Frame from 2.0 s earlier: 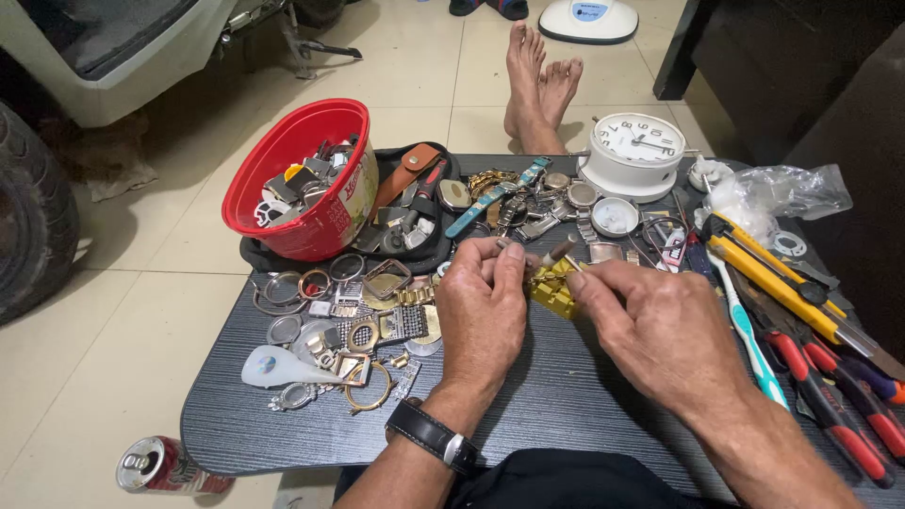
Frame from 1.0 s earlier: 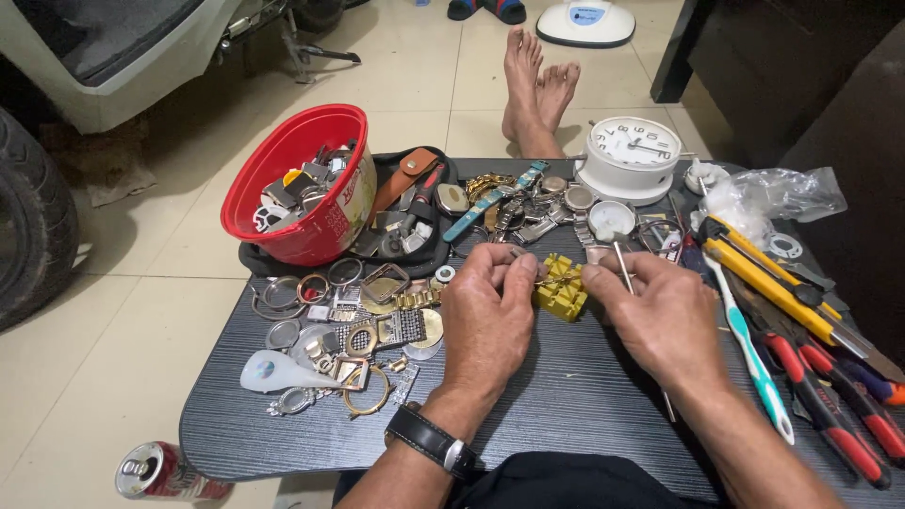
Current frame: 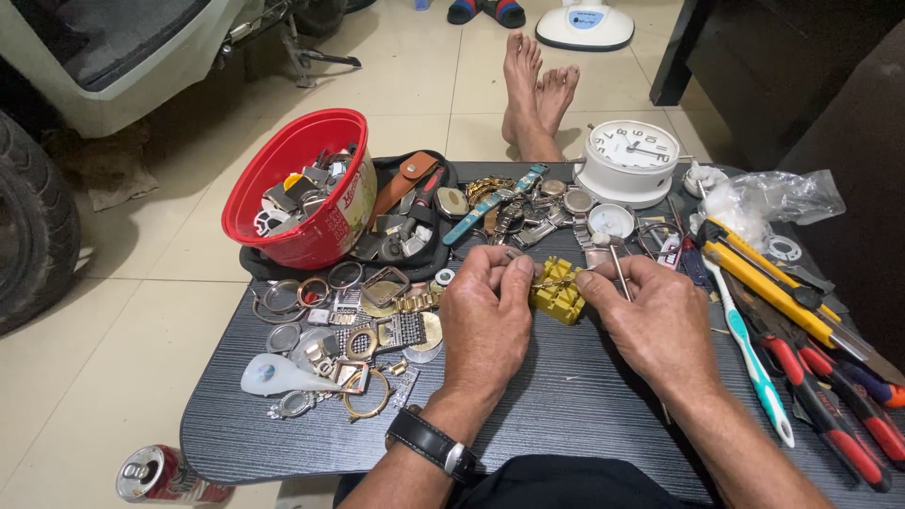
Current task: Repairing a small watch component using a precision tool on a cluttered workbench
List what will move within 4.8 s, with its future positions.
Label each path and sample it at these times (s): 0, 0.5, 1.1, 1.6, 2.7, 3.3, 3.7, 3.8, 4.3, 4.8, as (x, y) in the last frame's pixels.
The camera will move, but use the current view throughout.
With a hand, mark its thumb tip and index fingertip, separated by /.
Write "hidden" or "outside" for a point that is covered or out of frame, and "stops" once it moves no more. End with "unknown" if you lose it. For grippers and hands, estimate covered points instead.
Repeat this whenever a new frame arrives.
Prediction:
left hand: (525, 263)/(526, 265) (526, 263)/(527, 266) (525, 263)/(526, 264) (531, 266)/(530, 264) (526, 264)/(525, 264) (530, 265)/(533, 262) (530, 264)/(529, 264) (528, 262)/(528, 262) (531, 263)/(533, 263) (520, 264)/(518, 244)
right hand: (584, 286)/(596, 283) (585, 287)/(596, 282) (586, 286)/(598, 281) (582, 285)/(595, 288) (559, 289)/(600, 306) (558, 289)/(599, 307) (560, 290)/(598, 307) (559, 290)/(598, 306) (562, 290)/(599, 306) (587, 286)/(594, 293)

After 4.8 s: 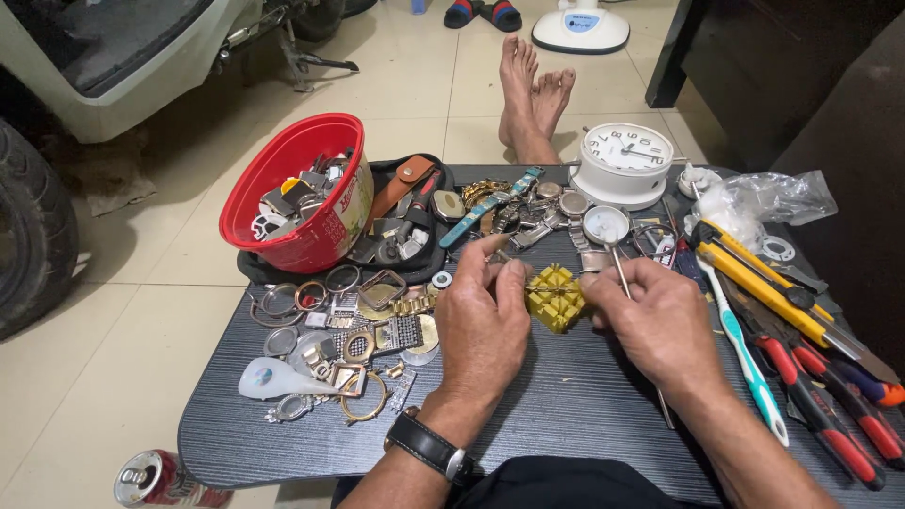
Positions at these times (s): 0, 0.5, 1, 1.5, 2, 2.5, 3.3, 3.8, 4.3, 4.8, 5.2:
small watchmaker's hammer: (619, 270) (600, 274) stops
small metal pin punch: (503, 256) (516, 261) (517, 259) (518, 259) (517, 259) (515, 258) (529, 263) (523, 258) hidden hidden hidden
left hand: (515, 267)/(513, 247) (527, 268)/(528, 263) (530, 268)/(530, 267) (528, 267)/(529, 265) (528, 267)/(529, 266) (527, 267)/(528, 267) (536, 270)/(538, 267) (537, 274)/(527, 239) (510, 270)/(524, 251) (517, 304)/(525, 283) (519, 300)/(526, 284)
right hand: (583, 288)/(590, 295) (564, 289)/(588, 301) (556, 292)/(578, 307) (573, 290)/(583, 303) (574, 290)/(583, 300) (574, 290)/(584, 301) (576, 290)/(583, 304) (564, 288)/(580, 303) (561, 290)/(579, 302) (568, 284)/(585, 308) (581, 289)/(584, 302)

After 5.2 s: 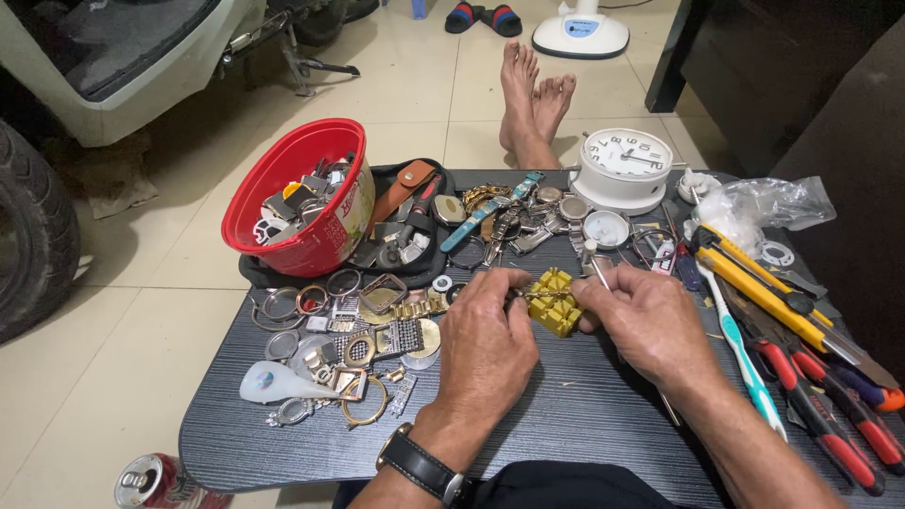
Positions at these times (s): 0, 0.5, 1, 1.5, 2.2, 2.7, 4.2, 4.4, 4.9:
small watchmaker's hammer: (601, 277) (598, 275) (592, 283) (597, 275) (622, 265) (617, 265) (607, 272) stops
yellow watch band holder block: (553, 303) (553, 302) (554, 301) (562, 310) (562, 310) (562, 310) (572, 310) stops
black-dial wristwatch with thin metal band: (537, 293) (536, 293) (537, 293) (557, 284) (557, 291) (547, 289) (555, 295) stops
left hand: (517, 305)/(524, 288) (517, 303)/(526, 286) (515, 300)/(534, 282) (534, 278)/(550, 255) (523, 296)/(547, 271) (518, 296)/(537, 269) (539, 309)/(547, 289) (544, 309)/(552, 292) (546, 310)/(555, 294)
right hand: (579, 293)/(582, 307) (589, 285)/(584, 303) (576, 307)/(580, 287) (567, 300)/(571, 284) (584, 278)/(573, 271) (570, 302)/(568, 276) (582, 300)/(575, 293) stops

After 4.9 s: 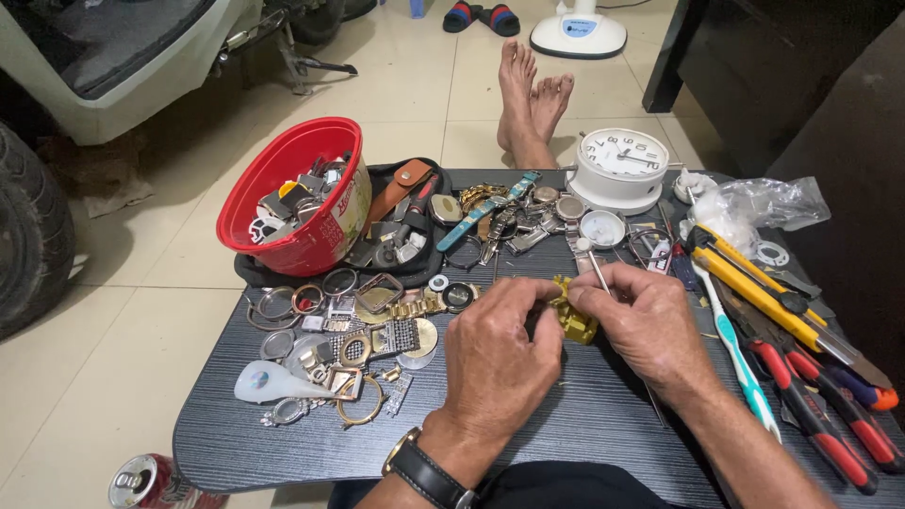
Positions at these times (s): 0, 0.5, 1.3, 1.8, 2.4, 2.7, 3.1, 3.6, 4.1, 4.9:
small watchmaker's hammer: (598, 273) (608, 271) (616, 271) (611, 273) (611, 273) (612, 274) (609, 272) (597, 248) (585, 241) (602, 277)
small metal pin punch: hidden hidden (505, 263) (517, 270) hidden hidden hidden (538, 272) (553, 277) (554, 280)
left hand: (543, 310)/(552, 294) (537, 310)/(531, 287) (519, 273)/(512, 254) (528, 273)/(538, 282) (523, 277)/(538, 287) (523, 278)/(537, 288) (524, 279)/(538, 283) (545, 287)/(548, 293) (553, 295)/(554, 294) (551, 294)/(555, 287)
right hand: (577, 300)/(570, 298) (574, 301)/(576, 294) (581, 294)/(595, 276) (568, 296)/(586, 278) (568, 294)/(585, 279) (569, 293)/(585, 278) (567, 293)/(584, 278) (607, 269)/(587, 269) (607, 270)/(596, 256) (574, 301)/(588, 289)

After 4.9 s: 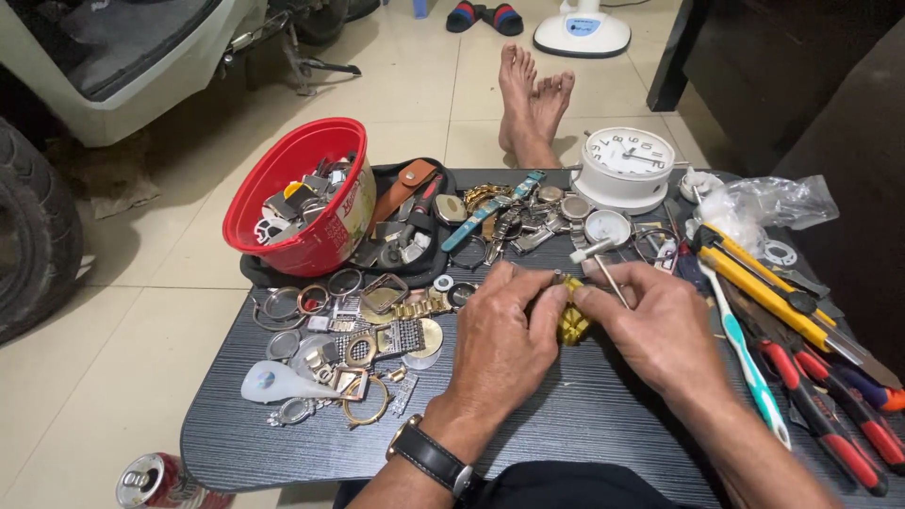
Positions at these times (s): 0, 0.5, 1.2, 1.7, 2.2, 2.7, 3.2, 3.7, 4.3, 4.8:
small watchmaker's hammer: (607, 276) (596, 278) (594, 274) (597, 275) (598, 275) (599, 275) (599, 274) (599, 275) (581, 268) (585, 270)
yellow watch band holder block: (573, 312) (565, 312) (560, 303) (561, 301) (561, 301) (561, 301) (561, 301) (561, 301) (557, 297) (553, 296)
black-dial wristwatch with thin metal band: (570, 297) (562, 296) (552, 293) (552, 292) (553, 292) (556, 293) (554, 290) (551, 291) (544, 287) (536, 289)
small metal pin punch: (559, 279) (552, 275) (528, 265) (527, 267) (526, 266) (529, 269) (527, 264) (527, 266) (512, 262) (489, 260)
left hand: (555, 293)/(560, 285) (548, 283)/(559, 273) (531, 275)/(536, 271) (535, 276)/(539, 273) (534, 277)/(539, 273) (534, 276)/(542, 271) (533, 276)/(539, 272) (531, 274)/(538, 271) (525, 271)/(529, 270) (496, 274)/(496, 257)
right hand: (578, 299)/(592, 287) (572, 304)/(584, 301) (559, 297)/(581, 302) (568, 298)/(579, 301) (568, 298)/(579, 301) (568, 297)/(579, 301) stops

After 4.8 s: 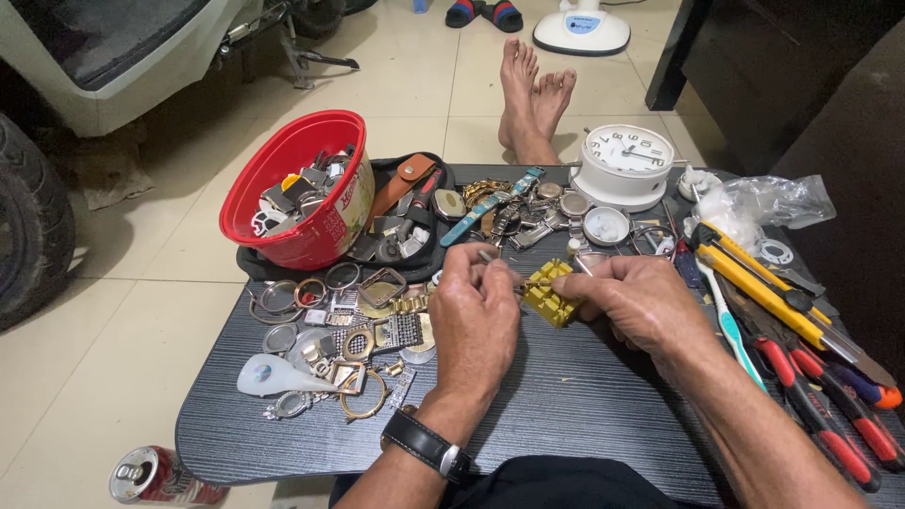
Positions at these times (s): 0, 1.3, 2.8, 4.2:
small watchmaker's hammer: (584, 267) (599, 270) (611, 266) (604, 262)
yellow watch band holder block: (552, 293) (557, 294) (570, 291) (572, 296)
black-dial wristwatch with thin metal band: (534, 286) (542, 286) (567, 282) (583, 272)
left hand: (495, 269)/(495, 252) (512, 294)/(524, 285) (541, 274)/(552, 260) (563, 259)/(557, 263)
right hand: (560, 291)/(579, 300) (567, 285)/(585, 296) (588, 289)/(595, 284) (596, 286)/(597, 287)

